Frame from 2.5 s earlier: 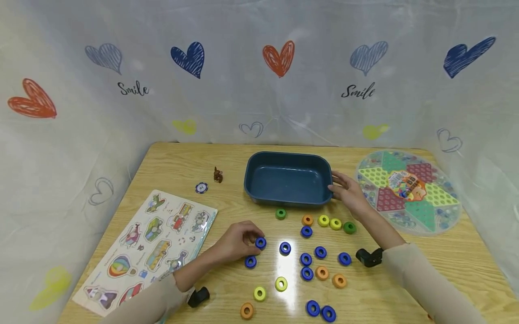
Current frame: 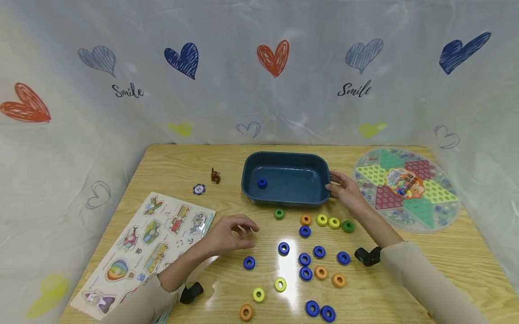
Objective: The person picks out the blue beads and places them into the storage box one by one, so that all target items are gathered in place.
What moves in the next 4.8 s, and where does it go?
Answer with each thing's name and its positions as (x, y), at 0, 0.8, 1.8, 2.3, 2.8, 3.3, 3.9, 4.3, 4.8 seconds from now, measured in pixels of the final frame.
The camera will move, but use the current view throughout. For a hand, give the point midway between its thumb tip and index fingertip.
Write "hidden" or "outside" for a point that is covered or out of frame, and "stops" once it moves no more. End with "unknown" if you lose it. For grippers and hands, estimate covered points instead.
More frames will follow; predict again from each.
blue ring bead: (249, 263) (249, 267) (274, 174) (274, 188) (280, 198) stops
blue ring bead: (283, 248) (283, 248) (283, 248) (283, 248) (283, 248) (285, 252) (288, 245) (285, 201) (279, 177)
left hand: (255, 238) (251, 271) (276, 176) (275, 171) (275, 222) (288, 256) (290, 248) (285, 204) (280, 179)

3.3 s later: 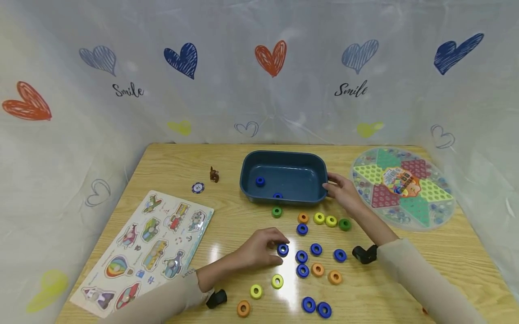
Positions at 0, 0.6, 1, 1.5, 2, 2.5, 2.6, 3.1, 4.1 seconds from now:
blue ring bead: (282, 249) (285, 242) (282, 199) (276, 175) (276, 189) stops
blue ring bead: (302, 257) (302, 257) (302, 257) (302, 257) (302, 257) (302, 257) (302, 257) (303, 258) (293, 214)
left hand: (285, 253) (287, 245) (283, 202) (277, 177) (273, 177) (281, 213) (287, 227) (303, 261) (291, 216)

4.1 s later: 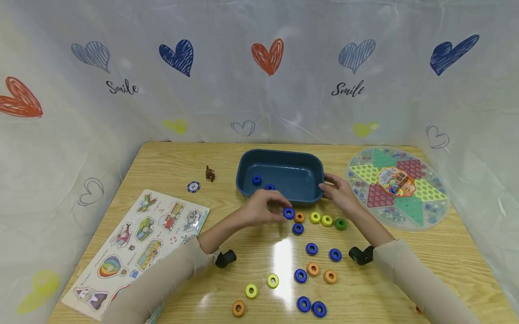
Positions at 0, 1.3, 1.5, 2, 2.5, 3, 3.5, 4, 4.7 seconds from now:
blue ring bead: (289, 213) (271, 180) stops
blue ring bead: (298, 229) (298, 229) (298, 229) (298, 229) (298, 228) (293, 232) (293, 231) (293, 198) (285, 183)
left hand: (287, 216) (239, 163) (238, 170) stops
right hand: (319, 178) (319, 178) (319, 179) (320, 193) (300, 229) (293, 233) (290, 233) (291, 200) (288, 174)

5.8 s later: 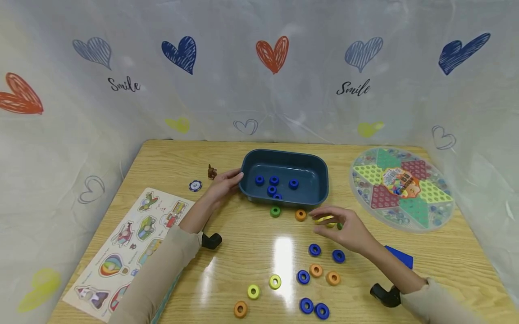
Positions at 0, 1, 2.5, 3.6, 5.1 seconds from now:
blue ring bead: (315, 250) (315, 251) (300, 199) stops
blue ring bead: (338, 257) (338, 257) (338, 257) (339, 255) (315, 182)
right hand: (312, 223) (312, 253) (302, 180) (335, 254) (312, 184)

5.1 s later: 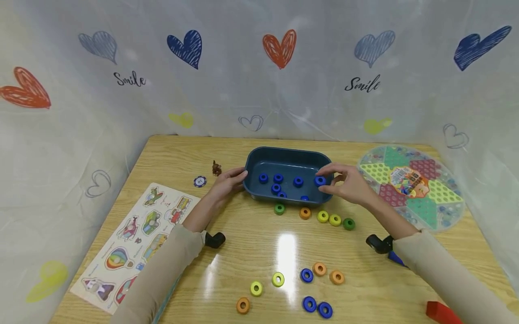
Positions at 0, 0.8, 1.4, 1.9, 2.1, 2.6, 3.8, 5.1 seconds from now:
blue ring bead: (320, 181) (298, 168) stops
blue ring bead: (307, 275) (307, 275) (307, 275) (307, 275) (308, 267) (317, 202) (312, 184) (312, 184)
right hand: (317, 183) (318, 198) (303, 272) (303, 277) (305, 268) (313, 205) (315, 186) (306, 309)

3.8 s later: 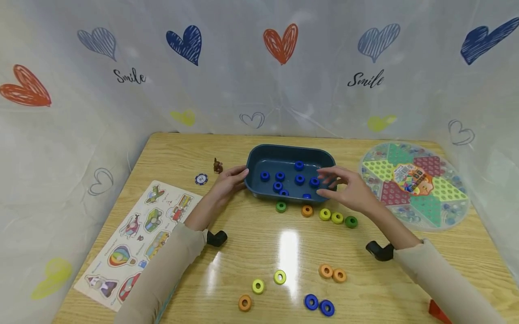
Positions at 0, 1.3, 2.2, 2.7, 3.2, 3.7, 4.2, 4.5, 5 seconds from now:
blue ring bead: (311, 302) (312, 304) (301, 218) (301, 179) (297, 190) stops
right hand: (317, 184) (307, 308) (298, 223) (298, 179) (302, 180) (321, 216) (327, 292) (325, 308) (324, 310)

